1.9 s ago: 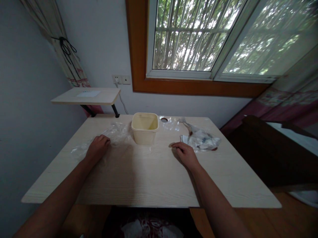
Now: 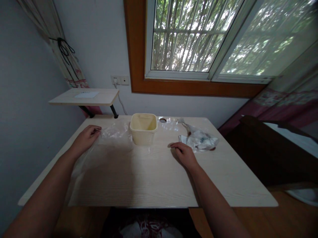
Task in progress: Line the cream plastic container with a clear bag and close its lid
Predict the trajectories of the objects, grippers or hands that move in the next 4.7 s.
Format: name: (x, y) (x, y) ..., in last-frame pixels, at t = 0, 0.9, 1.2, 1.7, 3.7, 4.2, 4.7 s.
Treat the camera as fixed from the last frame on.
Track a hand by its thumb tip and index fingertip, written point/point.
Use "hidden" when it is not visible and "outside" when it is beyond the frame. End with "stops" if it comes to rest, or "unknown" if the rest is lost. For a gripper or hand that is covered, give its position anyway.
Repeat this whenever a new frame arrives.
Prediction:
cream plastic container: (143, 129) (143, 129) (142, 129) (152, 128) (146, 130) stops
clear plastic bag: (102, 140) (100, 146) (101, 145) (103, 142) (119, 129) (118, 126) (113, 123)
left hand: (100, 133)/(101, 130) (122, 152)/(123, 146) (121, 149)/(123, 147) (120, 144)/(120, 144) (123, 142)/(120, 128) (118, 133)/(118, 129) unknown
right hand: (176, 149)/(171, 148) (161, 139)/(161, 130) (153, 133)/(151, 130) (164, 131)/(163, 127) (133, 143)/(131, 139) (121, 159)/(126, 142) (145, 141)/(140, 138)

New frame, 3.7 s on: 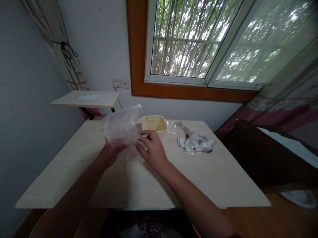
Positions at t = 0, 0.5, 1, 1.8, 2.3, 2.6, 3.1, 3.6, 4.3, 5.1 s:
cream plastic container: (155, 129) (155, 129) (155, 129) (155, 129) (155, 129) (155, 129) (155, 129) (155, 129) (145, 136) (146, 138)
clear plastic bag: (123, 131) (121, 128) (118, 125) (136, 107) (152, 112) (157, 118) (154, 120) (154, 122) (145, 126) (148, 127)
left hand: (127, 143)/(123, 130) (122, 134)/(122, 131) unknown
right hand: (136, 144)/(135, 140) (124, 159)/(129, 143) (147, 142)/(143, 139) (156, 124)/(153, 122) (159, 124)/(161, 123) (167, 124)/(176, 114) (170, 129)/(167, 127) (170, 131)/(168, 128) (155, 144)/(155, 137) (159, 138)/(154, 138)

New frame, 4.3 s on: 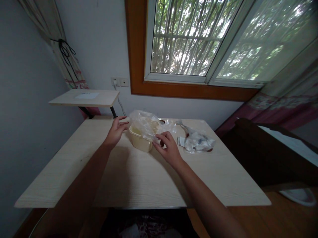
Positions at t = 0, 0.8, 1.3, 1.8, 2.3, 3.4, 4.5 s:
cream plastic container: (143, 136) (144, 138) (145, 134) (145, 134) (145, 134) (147, 136) (146, 142)
clear plastic bag: (144, 126) (147, 127) (144, 128) (144, 129) (144, 131) (147, 132) (146, 138)
left hand: (126, 125)/(126, 118) (149, 128)/(155, 122) (136, 130)/(134, 133) (131, 137)/(133, 137) (128, 142)/(132, 140) (137, 128)/(136, 124) (136, 131)/(133, 131)
right hand: (155, 144)/(154, 136) (159, 138)/(154, 137) (162, 135)/(159, 139) (157, 133)/(161, 127) (161, 135)/(161, 129) (162, 128)/(164, 130) (160, 132)/(162, 133)

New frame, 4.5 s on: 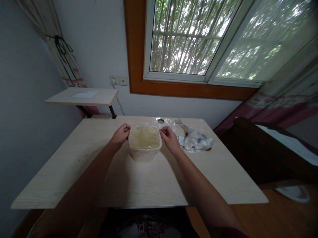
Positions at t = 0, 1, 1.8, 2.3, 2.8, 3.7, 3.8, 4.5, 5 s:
cream plastic container: (145, 142) (145, 143) (145, 144) (146, 144) (149, 144) (148, 144) (148, 144) (144, 137) (146, 135)
left hand: (135, 131)/(131, 130) (140, 146)/(135, 149) (137, 146)/(133, 151) (137, 147)/(138, 148) (146, 142)/(148, 143) (154, 144)/(151, 147) (152, 138)/(150, 141) (131, 131)/(127, 135) (132, 132)/(129, 134)
right hand: (159, 131)/(161, 133) (153, 144)/(155, 147) (154, 147)/(155, 149) (150, 155)/(153, 146) unknown

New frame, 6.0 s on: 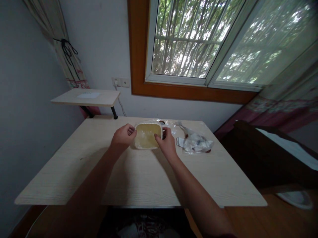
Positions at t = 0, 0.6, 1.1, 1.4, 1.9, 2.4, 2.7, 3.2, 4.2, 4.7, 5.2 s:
left hand: (136, 131)/(134, 131) (147, 139)/(148, 140) (150, 141)/(148, 139) (148, 139)/(149, 140) (149, 131)/(150, 132) (137, 121)/(134, 117) (134, 130)/(130, 132) (141, 133)/(137, 135) (144, 132)/(139, 135) (141, 131)/(140, 127) (142, 146)/(140, 144)
right hand: (157, 135)/(161, 130) (153, 136)/(158, 130) (156, 137)/(161, 133) (158, 136)/(161, 134) (156, 138)/(159, 135) (159, 135)/(161, 133) (158, 134)/(160, 131) (149, 136)/(148, 126) (143, 145)/(143, 146) (154, 147)/(151, 147) (155, 144)/(152, 145)

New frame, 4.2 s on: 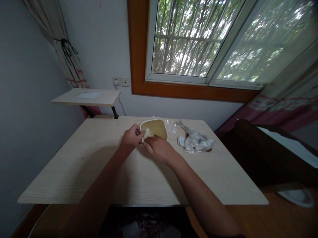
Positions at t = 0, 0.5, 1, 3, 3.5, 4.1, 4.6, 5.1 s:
cream plastic container: (153, 132) (151, 131) (148, 130) (146, 132) (141, 138) (142, 136) (148, 133) (148, 132)
clear plastic bag: (153, 130) (151, 130) (148, 128) (146, 131) (141, 137) (142, 136) (149, 133) (148, 131)
left hand: (145, 131)/(139, 134) (141, 130)/(140, 127) (142, 145)/(141, 143) unknown
right hand: (144, 144)/(143, 145) (154, 146)/(152, 146) (156, 143)/(153, 144) (157, 143)/(153, 140) (154, 148)/(149, 145) (154, 146)/(150, 143) (159, 146)/(155, 141) (157, 145)/(154, 142)

